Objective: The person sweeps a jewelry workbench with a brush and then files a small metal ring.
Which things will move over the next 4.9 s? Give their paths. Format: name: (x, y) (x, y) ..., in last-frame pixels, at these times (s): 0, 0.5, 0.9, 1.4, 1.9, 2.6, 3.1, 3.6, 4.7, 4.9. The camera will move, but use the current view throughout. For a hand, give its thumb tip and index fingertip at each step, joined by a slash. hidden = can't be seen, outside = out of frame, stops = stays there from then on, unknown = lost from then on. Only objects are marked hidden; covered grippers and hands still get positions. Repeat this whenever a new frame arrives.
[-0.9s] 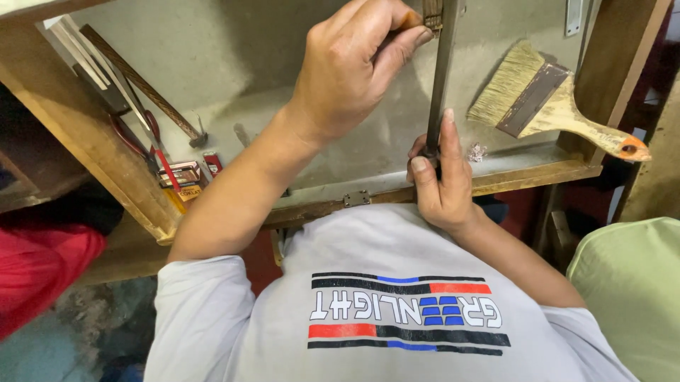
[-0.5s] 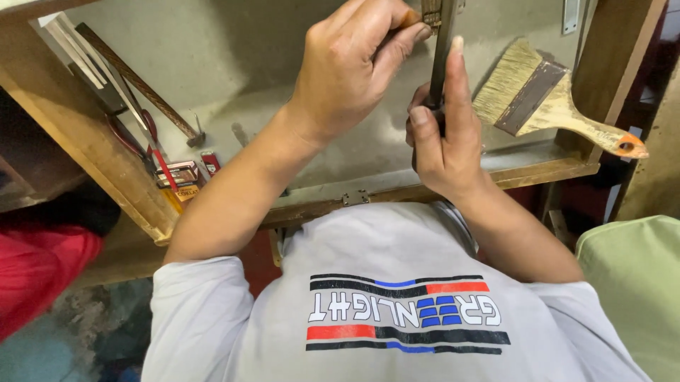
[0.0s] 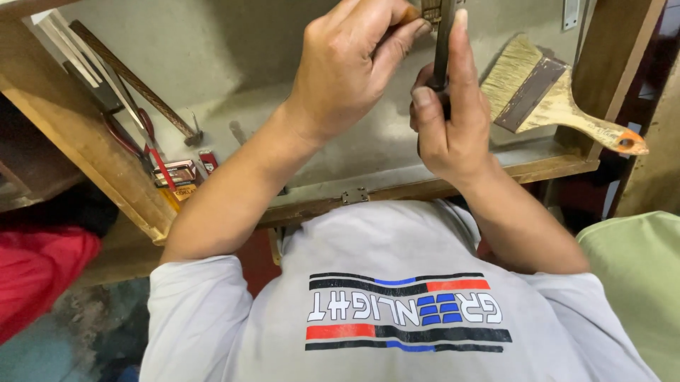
flat metal file with dark handle: (443, 48) (444, 48) (442, 63) (440, 72) (553, 82) (525, 93) (491, 55) (484, 47) (479, 66) (493, 45)
thin open metal ring: hidden hidden hidden hidden (470, 97) (430, 153) (473, 46) (423, 63) (442, 37) (438, 36)
left hand: (417, 21)/(400, 34) (416, 21)/(404, 31) (420, 21)/(405, 33) (418, 21)/(397, 36) (431, 86)/(431, 89) (438, 125)/(446, 120) (397, 68)/(416, 60) (408, 51)/(408, 45) (415, 34)/(409, 39) (413, 31)/(408, 32)
right hand: (423, 92)/(459, 34) (422, 91)/(460, 34) (422, 125)/(453, 82) (418, 146)/(447, 108) (491, 126)/(511, 92) (465, 145)/(451, 136) (458, 69)/(458, 82) (447, 59)/(452, 77) (450, 110)/(488, 59) (462, 46)/(460, 24)

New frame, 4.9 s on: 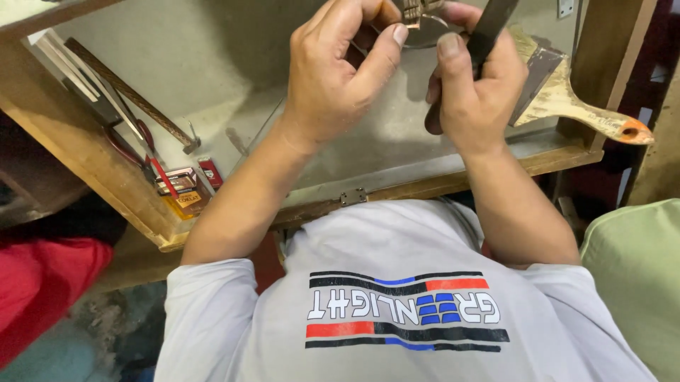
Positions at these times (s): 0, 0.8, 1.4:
flat metal file with dark handle: (483, 37) (432, 61) (432, 48)
thin open metal ring: (425, 31) (443, 11) (446, 3)
right hand: (450, 40)/(449, 17) (415, 116)/(447, 71) (415, 103)/(444, 58)

